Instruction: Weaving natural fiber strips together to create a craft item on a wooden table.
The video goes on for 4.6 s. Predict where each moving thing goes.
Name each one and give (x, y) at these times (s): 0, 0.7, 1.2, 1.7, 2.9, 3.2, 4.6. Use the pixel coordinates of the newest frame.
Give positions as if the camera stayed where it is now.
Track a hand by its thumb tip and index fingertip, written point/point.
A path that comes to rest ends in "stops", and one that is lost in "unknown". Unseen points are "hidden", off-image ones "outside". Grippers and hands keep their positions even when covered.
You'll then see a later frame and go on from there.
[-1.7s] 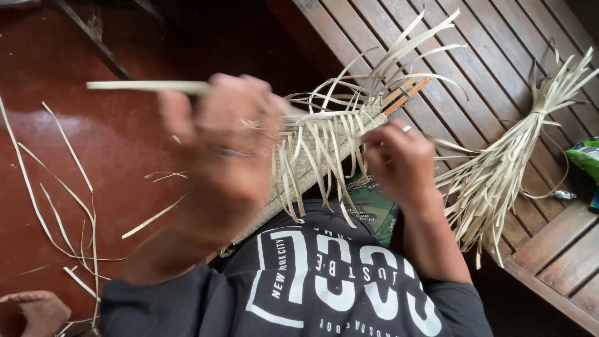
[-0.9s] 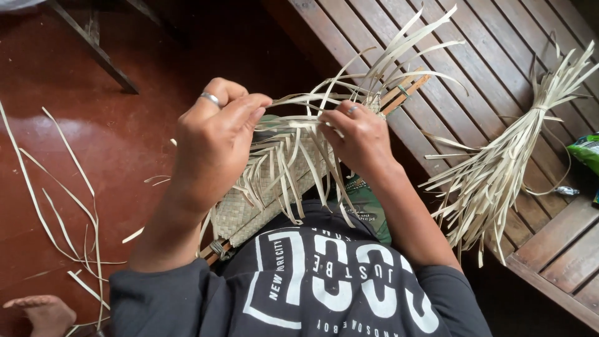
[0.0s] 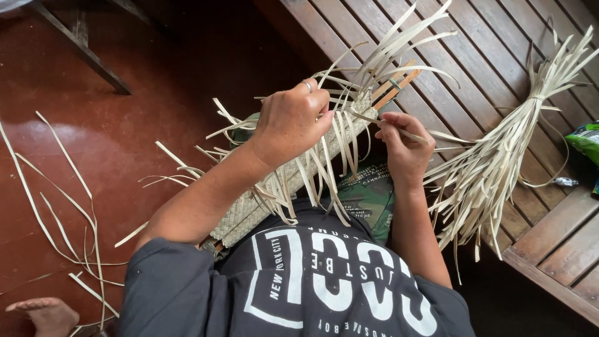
left hand: (327, 111)/(315, 118) (331, 117)/(321, 125) (334, 125)/(329, 128) (328, 119)/(327, 121) (331, 115)/(331, 126) (343, 109)/(335, 111) (343, 107)/(337, 109)
right hand: (384, 122)/(385, 116) (385, 124)/(386, 119) (383, 126)/(383, 121) (378, 128)/(379, 122) (373, 117)/(367, 113) (366, 123)/(368, 118) (366, 122)/(367, 118)

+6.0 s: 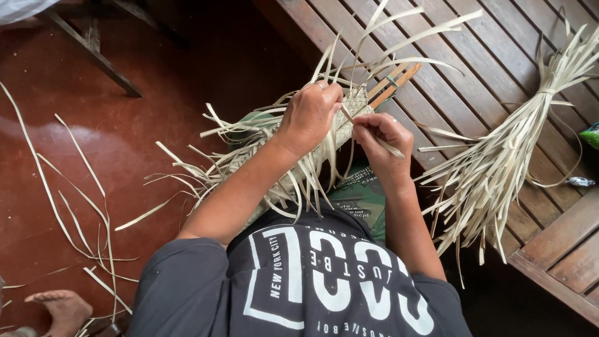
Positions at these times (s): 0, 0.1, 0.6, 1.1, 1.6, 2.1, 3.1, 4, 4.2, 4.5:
partly woven fiber piece with wooden clamp sticks: (297, 156) (297, 156) (293, 155) (291, 158) (287, 155) (284, 155) (286, 156) (292, 158) (289, 158) (295, 158)
left hand: (340, 105)/(337, 105) (339, 109)/(337, 109) (338, 112)/(343, 99) (330, 109)/(326, 106) (297, 98)/(301, 109) (272, 79)/(298, 71) (322, 109)/(321, 118) (332, 113)/(333, 118) (337, 113)/(324, 117) (338, 113)/(332, 114)
right hand: (354, 122)/(355, 118) (352, 125)/(355, 120) (349, 129)/(353, 123) (337, 132)/(338, 119) (330, 108)/(328, 107) (323, 103)/(322, 102) (336, 130)/(333, 131) (349, 109)/(346, 108) (391, 101)/(397, 102) (338, 106)/(345, 100)

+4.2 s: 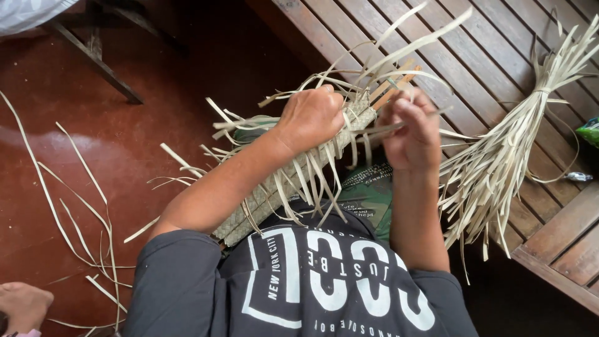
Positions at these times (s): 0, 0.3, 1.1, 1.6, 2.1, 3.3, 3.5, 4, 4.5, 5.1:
left hand: (341, 114)/(328, 118) (343, 113)/(336, 115) (343, 105)/(338, 106) (341, 109)/(337, 114) (343, 107)/(339, 114) (343, 91)/(334, 84) (339, 95)/(336, 81) (310, 34)/(295, 33) (339, 102)/(324, 103) (339, 98)/(332, 101)
right hand: (396, 100)/(400, 102) (343, 107)/(349, 101) (345, 126)/(347, 123) (544, 160)/(470, 140) (359, 103)/(359, 106) (349, 111)/(351, 99) (348, 104)/(349, 100) (347, 109)/(343, 96) (342, 102)/(346, 98) (340, 93)/(344, 95)

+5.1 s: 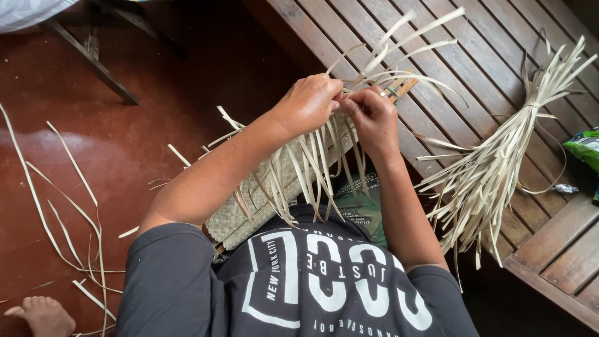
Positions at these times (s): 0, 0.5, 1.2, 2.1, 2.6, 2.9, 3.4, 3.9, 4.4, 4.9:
left hand: (339, 105)/(332, 108) (339, 114)/(330, 120) (343, 112)/(344, 116) (348, 116)/(347, 117) (349, 111)/(348, 116) (340, 111)/(346, 113) (351, 115)/(349, 115) (354, 112)/(352, 116) (356, 113)/(356, 118) (354, 111)/(355, 105)
right hand: (340, 101)/(343, 103) (349, 98)/(357, 97) (384, 120)/(379, 125) (350, 106)/(355, 102) (376, 128)/(383, 125) (355, 124)/(354, 124) (369, 115)/(376, 107) (377, 117)/(383, 115) (354, 161)/(356, 149) (335, 152)/(329, 146)

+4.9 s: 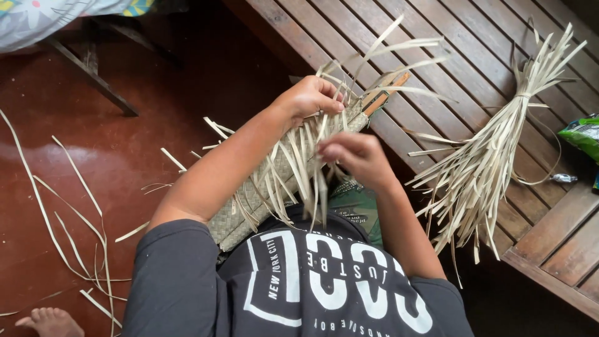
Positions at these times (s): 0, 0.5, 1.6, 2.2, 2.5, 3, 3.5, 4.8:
left hand: (343, 110)/(344, 103) (340, 107)/(342, 91) (327, 106)/(326, 110) (337, 112)/(340, 112) (341, 112)/(343, 112) (343, 110)/(345, 109) (338, 106)/(338, 108) (342, 113)/(344, 114)
right hand: (322, 150)/(317, 145) (332, 112)/(340, 112) (347, 98)/(352, 91) (341, 98)/(346, 93) (336, 127)/(336, 119) (337, 127)/(340, 128) (344, 127)/(344, 128) (361, 81)/(368, 83)

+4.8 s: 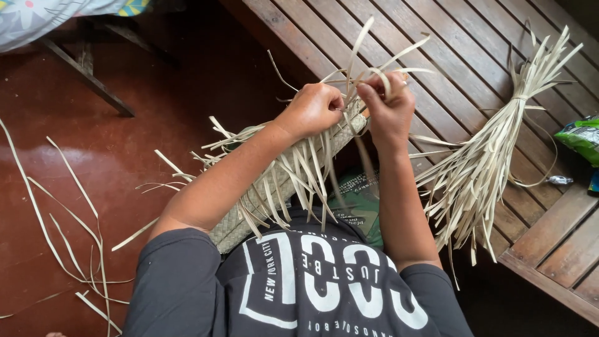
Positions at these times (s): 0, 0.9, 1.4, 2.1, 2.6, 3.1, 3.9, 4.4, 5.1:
partly woven fiber piece with wooden clamp sticks: (291, 168) (294, 165) (298, 168) (294, 166) (279, 165) (260, 168) (263, 170) (272, 169) (271, 169)
left hand: (340, 115)/(342, 116) (342, 109)/(336, 110) (349, 114)/(341, 113) (355, 98)/(334, 101) (328, 48)/(313, 51) (266, 110)/(262, 117) (313, 145)/(309, 141) (291, 122)/(283, 123) (291, 131)/(291, 133)
right hand: (359, 83)/(366, 85) (381, 91)/(379, 81) (356, 98)/(364, 95) (341, 143)/(323, 146) (347, 136)/(342, 142) (298, 123)/(291, 106) (300, 91)/(296, 71) (351, 96)/(349, 84) (295, 125)/(298, 117)

